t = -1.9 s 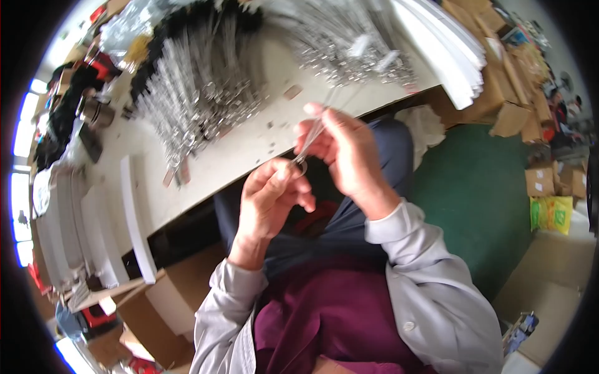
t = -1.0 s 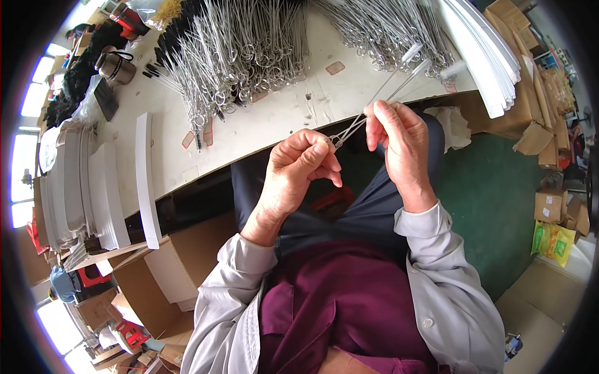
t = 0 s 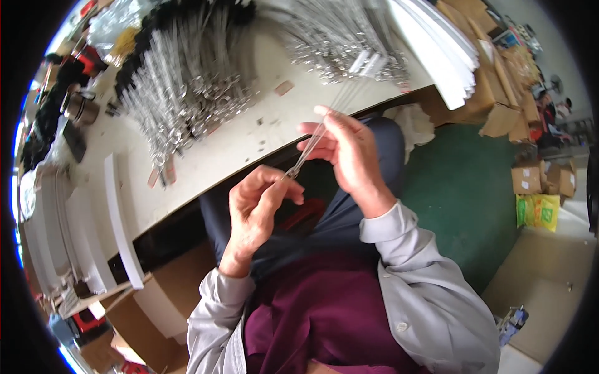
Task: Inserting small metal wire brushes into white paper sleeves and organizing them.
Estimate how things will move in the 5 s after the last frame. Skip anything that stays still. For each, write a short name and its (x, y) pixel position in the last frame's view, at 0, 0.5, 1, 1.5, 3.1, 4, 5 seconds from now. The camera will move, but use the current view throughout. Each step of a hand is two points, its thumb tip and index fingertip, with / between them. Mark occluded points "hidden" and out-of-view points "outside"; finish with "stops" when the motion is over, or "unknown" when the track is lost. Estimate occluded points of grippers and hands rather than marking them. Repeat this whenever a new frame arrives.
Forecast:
bunch of white-bristled wire brushes: (332, 114) (374, 76) (403, 37) (386, 36) (289, 79) (290, 78) (184, 64)
left hand: (280, 181)/(290, 187) (316, 198)/(320, 180) (308, 172)/(312, 158) (309, 166)/(310, 155) (198, 112)/(187, 109) (204, 108)/(189, 108) (136, 99)/(142, 97)
right hand: (332, 113)/(317, 109) (371, 92)/(348, 97) (390, 63)/(393, 64) (390, 61)/(392, 67) (295, 101)/(287, 112) (291, 103)/(287, 117) (189, 82)/(179, 99)

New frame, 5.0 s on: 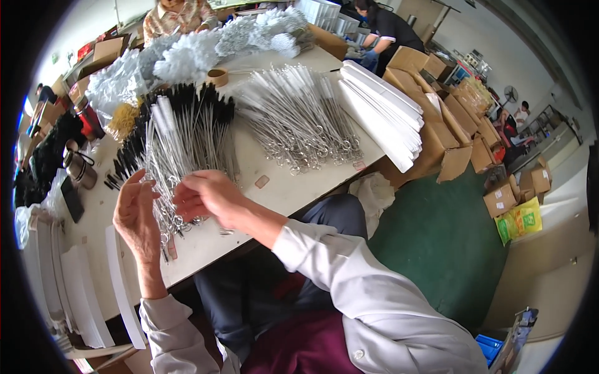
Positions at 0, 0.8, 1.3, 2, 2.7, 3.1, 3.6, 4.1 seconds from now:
bunch of white-bristled wire brushes: (181, 161) (180, 164) (176, 137) (216, 219) (225, 238) (227, 241) (231, 249) (225, 271)
black-bristled wire brush: hidden hidden (117, 234) (213, 230) (223, 246) (229, 244) (233, 251) (229, 272)
long white paper sleeve: (121, 290) (121, 290) (121, 290) (121, 290) (121, 290) (121, 290) (122, 285) (138, 272)
left hand: (145, 186)/(149, 185) (34, 224)/(43, 197) (35, 260)/(32, 233) (146, 192)/(153, 196) (169, 225)/(170, 221) (173, 258)/(161, 248) (128, 286)/(119, 291) (126, 254)/(140, 243)
right hand: (185, 177)/(177, 190) (174, 171)/(166, 184) (187, 163)/(186, 181) (248, 237)/(241, 250) (256, 252)/(254, 266) (259, 261)/(261, 271) (258, 261)/(258, 267) (258, 281)/(261, 286)

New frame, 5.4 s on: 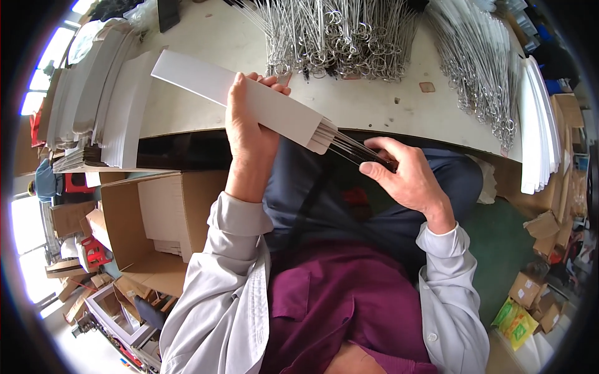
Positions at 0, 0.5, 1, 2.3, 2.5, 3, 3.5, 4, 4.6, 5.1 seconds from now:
long white paper sleeve: (245, 98) (289, 110) (310, 171) (354, 181) (349, 177) (355, 180) (350, 186) stops
left hand: (244, 76)/(260, 77) (303, 108)/(323, 110) (334, 183)/(348, 144) (353, 191)/(351, 158) (348, 192)/(347, 155) (349, 195)/(355, 148) (357, 191)/(352, 160) (354, 191)/(342, 161) (346, 196)/(340, 169) (346, 193)/(342, 168)
right hand: (357, 167)/(367, 148) (364, 130)/(365, 144) (364, 153)/(375, 150) (376, 163)/(378, 158) (361, 172)/(357, 163) (372, 171)/(360, 162) (360, 174)/(361, 165) (355, 173)/(352, 176) (350, 170)/(351, 171) (354, 167)/(355, 172)

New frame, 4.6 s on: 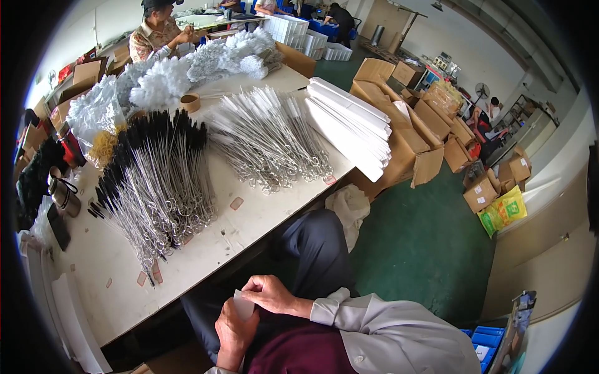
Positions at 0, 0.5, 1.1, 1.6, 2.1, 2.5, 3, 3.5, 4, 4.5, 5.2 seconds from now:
long white paper sleeve: (241, 309) (240, 308) (226, 304) (225, 308) (220, 308) (116, 321) (76, 318) stops
long white paper sleeve: hidden hidden hidden hidden hidden hidden hidden hidden (342, 122) (342, 122) (340, 110)
left hand: (255, 311)/(235, 299) (252, 310)/(234, 297) (252, 302)/(231, 285) (253, 304)/(231, 286) (250, 312)/(231, 295) (133, 321)/(126, 318) (82, 321)/(75, 315) (120, 300)/(109, 290) (139, 288)/(131, 281) stops
right hand: (241, 294)/(243, 294) (241, 291)/(246, 293) (242, 287)/(239, 279) (242, 301)/(232, 279) (246, 284)/(235, 267) (226, 227)/(223, 222) (222, 238)/(221, 236) (337, 168)/(340, 152) (362, 169)/(368, 152) (363, 167)/(367, 152) (365, 157)/(373, 137)

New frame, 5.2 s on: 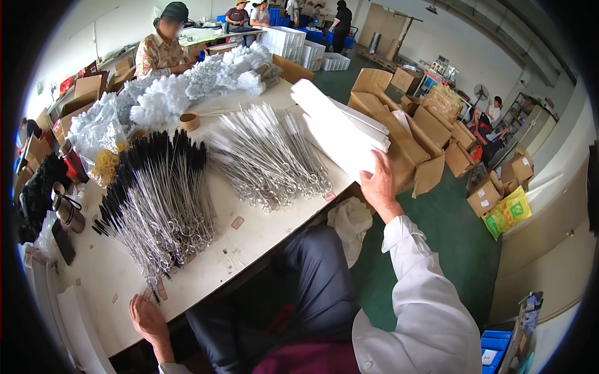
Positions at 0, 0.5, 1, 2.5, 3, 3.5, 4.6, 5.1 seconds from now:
long white paper sleeve: (337, 126) (209, 281) (205, 283) (194, 299) (195, 299) (195, 298) (203, 299) (206, 291)
left hand: (145, 304)/(139, 298) (228, 296)/(211, 265) (218, 292)/(204, 264) (218, 299)/(202, 273) (219, 300)/(205, 274) (225, 297)/(210, 273) (222, 305)/(206, 279) (212, 309)/(193, 279)
right hand: (363, 172)/(371, 151) (257, 272)/(235, 254) (243, 270)/(234, 245) (227, 273)/(231, 275) (228, 273)/(231, 279) (229, 273)/(233, 282) (240, 293)/(224, 265) (234, 292)/(218, 266)

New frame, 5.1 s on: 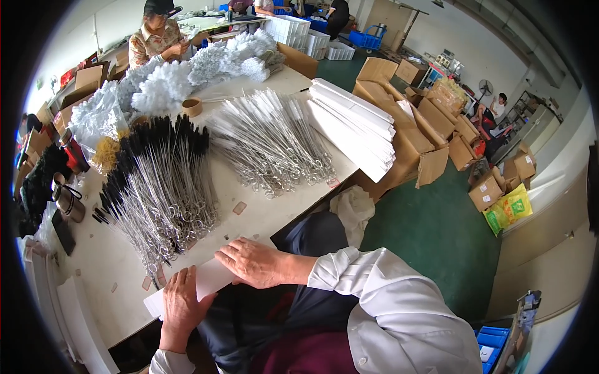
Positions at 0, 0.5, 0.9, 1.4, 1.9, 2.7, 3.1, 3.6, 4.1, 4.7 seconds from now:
long white paper sleeve: (207, 278) (199, 269) (200, 265) (200, 265) (205, 269) (209, 268) (216, 300) (218, 295) (221, 304) (224, 310)
left hand: (212, 296)/(193, 266) (200, 294)/(179, 264) (197, 284)/(179, 261) (200, 282)/(182, 264) (209, 288)/(186, 269) (178, 309)/(168, 289) (215, 321)/(201, 295) (234, 299)/(210, 278) (238, 305)/(210, 281) (242, 312)/(216, 289)
right hand: (234, 279)/(219, 252) (232, 267)/(217, 239) (230, 261)/(215, 238) (231, 260)/(217, 240) (237, 270)/(220, 245) (251, 254)/(240, 223) (250, 270)/(234, 259) (243, 275)/(239, 256) (242, 265)/(240, 250) (238, 283)/(236, 282)

